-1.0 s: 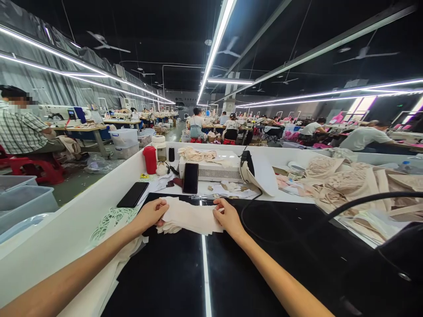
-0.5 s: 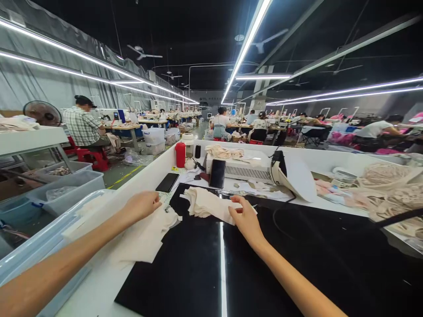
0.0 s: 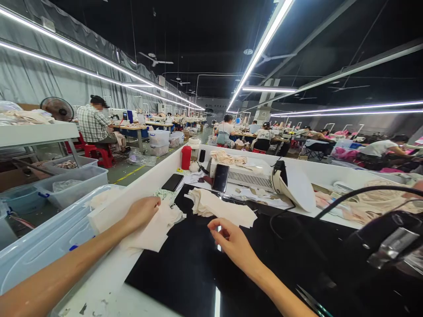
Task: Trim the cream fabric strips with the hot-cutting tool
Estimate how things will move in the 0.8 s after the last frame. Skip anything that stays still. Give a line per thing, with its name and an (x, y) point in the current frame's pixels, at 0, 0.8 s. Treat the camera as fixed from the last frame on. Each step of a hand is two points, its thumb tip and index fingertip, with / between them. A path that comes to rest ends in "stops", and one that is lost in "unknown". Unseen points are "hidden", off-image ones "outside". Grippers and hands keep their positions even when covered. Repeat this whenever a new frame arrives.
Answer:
left hand: (161, 207)/(159, 206) (177, 197)/(180, 194)
right hand: (212, 231)/(208, 230) (201, 240)/(199, 238)

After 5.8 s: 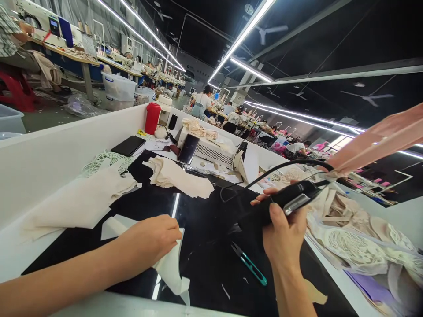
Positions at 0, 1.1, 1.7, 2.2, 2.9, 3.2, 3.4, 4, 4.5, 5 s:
black hot-cutting tool: (279, 204) (234, 198) (236, 197) (237, 199) (233, 200) (233, 200) (233, 200) (232, 198) stops
single cream fabric piece: (159, 255) (160, 258) (160, 259) (161, 259) (161, 259) (161, 258) (159, 254) (152, 250) (149, 248) (150, 246)
left hand: (173, 237)/(176, 248) (175, 236)/(179, 232) (176, 234)/(177, 235) (176, 234)/(178, 235) (175, 233)/(177, 235) (175, 235)/(177, 233) (173, 232)/(175, 241) (166, 240)/(173, 251) (166, 245)/(172, 252) (168, 240)/(179, 242)
right hand: (269, 199)/(289, 182) (227, 198)/(235, 185) (229, 196)/(237, 183) (231, 198)/(236, 187) (228, 200)/(233, 186) (226, 200)/(230, 185) (225, 200)/(230, 188) (224, 198)/(228, 190) (224, 200)/(228, 188) (224, 199)/(228, 186)

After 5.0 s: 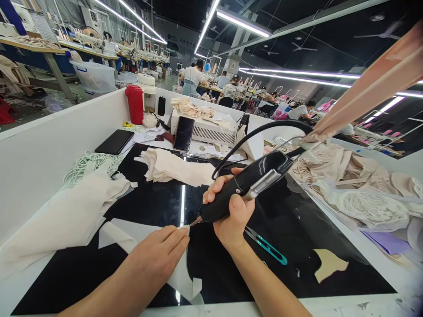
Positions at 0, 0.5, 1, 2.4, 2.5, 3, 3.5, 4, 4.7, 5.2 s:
black hot-cutting tool: (243, 186) (248, 182) (245, 186) (243, 186) (244, 186) (242, 184) (239, 184) (234, 184) (258, 205) (259, 210)
single cream fabric piece: (157, 250) (157, 250) (157, 250) (157, 250) (156, 250) (157, 250) (156, 250) (156, 250) (147, 232) (146, 230)
left hand: (175, 241)/(188, 239) (173, 243)/(188, 237) (169, 244)/(188, 238) (172, 245)/(189, 239) (173, 245)/(190, 239) (172, 244)/(189, 237) (170, 244)/(188, 237) (168, 244)/(187, 236) (161, 225)/(177, 216) (168, 256)/(182, 254)
right hand: (232, 192)/(235, 173) (235, 187)/(238, 172) (232, 192)/(234, 173) (230, 192)/(234, 175) (229, 192)/(233, 174) (228, 192)/(232, 174) (221, 191)/(227, 175) (215, 190)/(220, 177) (235, 219)/(238, 198) (238, 221)/(235, 204)

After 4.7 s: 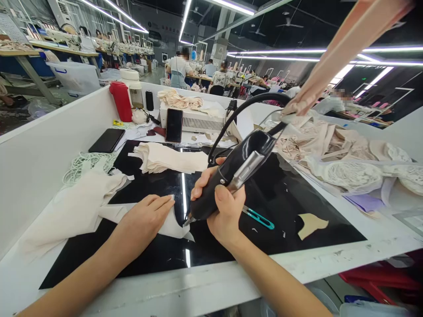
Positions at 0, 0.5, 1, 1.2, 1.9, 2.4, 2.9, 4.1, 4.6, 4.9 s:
black hot-cutting tool: (233, 174) (234, 178) (252, 189) (256, 190) (260, 190) (259, 188) (258, 187) (254, 187) (258, 193) (258, 194)
left hand: (161, 211)/(174, 202) (168, 234)/(181, 231) (175, 220)/(176, 227) (182, 229)/(184, 233) (182, 233)/(190, 238) (183, 240)/(193, 234) (188, 238)/(191, 239) (190, 242)/(193, 239) stops
right hand: (214, 187)/(218, 172) (215, 187)/(217, 177) (231, 203)/(234, 179) (238, 204)/(237, 179) (239, 205)/(240, 183) (239, 205)/(239, 184) (238, 202)/(239, 179) (232, 202)/(236, 181) (237, 212)/(237, 183) (235, 214)/(237, 184)

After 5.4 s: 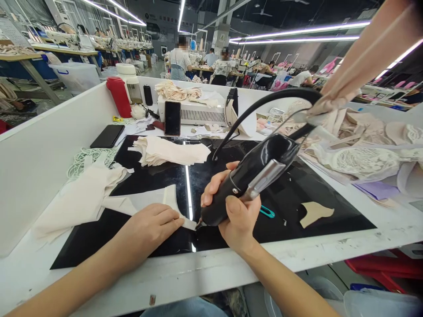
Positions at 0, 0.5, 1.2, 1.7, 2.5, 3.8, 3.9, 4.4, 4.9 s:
black hot-cutting tool: (250, 179) (257, 181) (249, 174) (229, 168) (241, 171) (242, 178) (244, 178) (248, 161) (242, 149)
single cream fabric piece: (150, 203) (153, 203) (154, 204) (154, 204) (154, 203) (154, 203) (154, 203) (162, 204) (155, 226)
left hand: (174, 224)/(185, 223) (177, 223)/(184, 224) (177, 224)/(183, 223) (176, 225)/(184, 224) (176, 223)/(184, 222) (174, 223)/(182, 223) (175, 223)/(183, 223) (159, 208)/(169, 209) (173, 201)/(179, 200)
right hand: (224, 196)/(230, 172) (233, 198)/(236, 171) (231, 187)/(235, 165) (210, 179)/(218, 161) (222, 184)/(227, 163) (223, 191)/(228, 169) (222, 191)/(228, 170) (230, 164)/(239, 153) (225, 152)/(229, 149)

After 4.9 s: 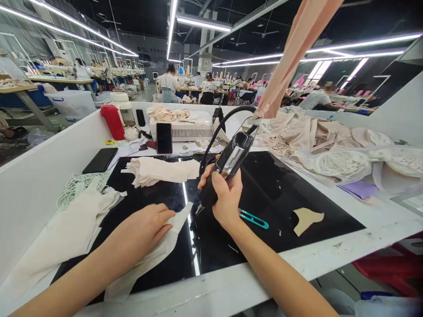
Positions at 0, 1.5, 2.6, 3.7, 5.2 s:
black hot-cutting tool: (227, 167) (208, 168) (208, 170) (205, 173) (215, 174)
single cream fabric piece: (151, 252) (150, 244) (145, 247) (141, 254) (159, 230)
left hand: (169, 222)/(175, 220) (175, 231)/(191, 211) (174, 233)/(187, 216) (172, 242)/(186, 222) (155, 230)/(169, 230)
right hand: (211, 171)/(216, 168) (187, 177)/(199, 172) (187, 177)/(198, 172) (185, 182)/(193, 175) (193, 187)/(202, 172)

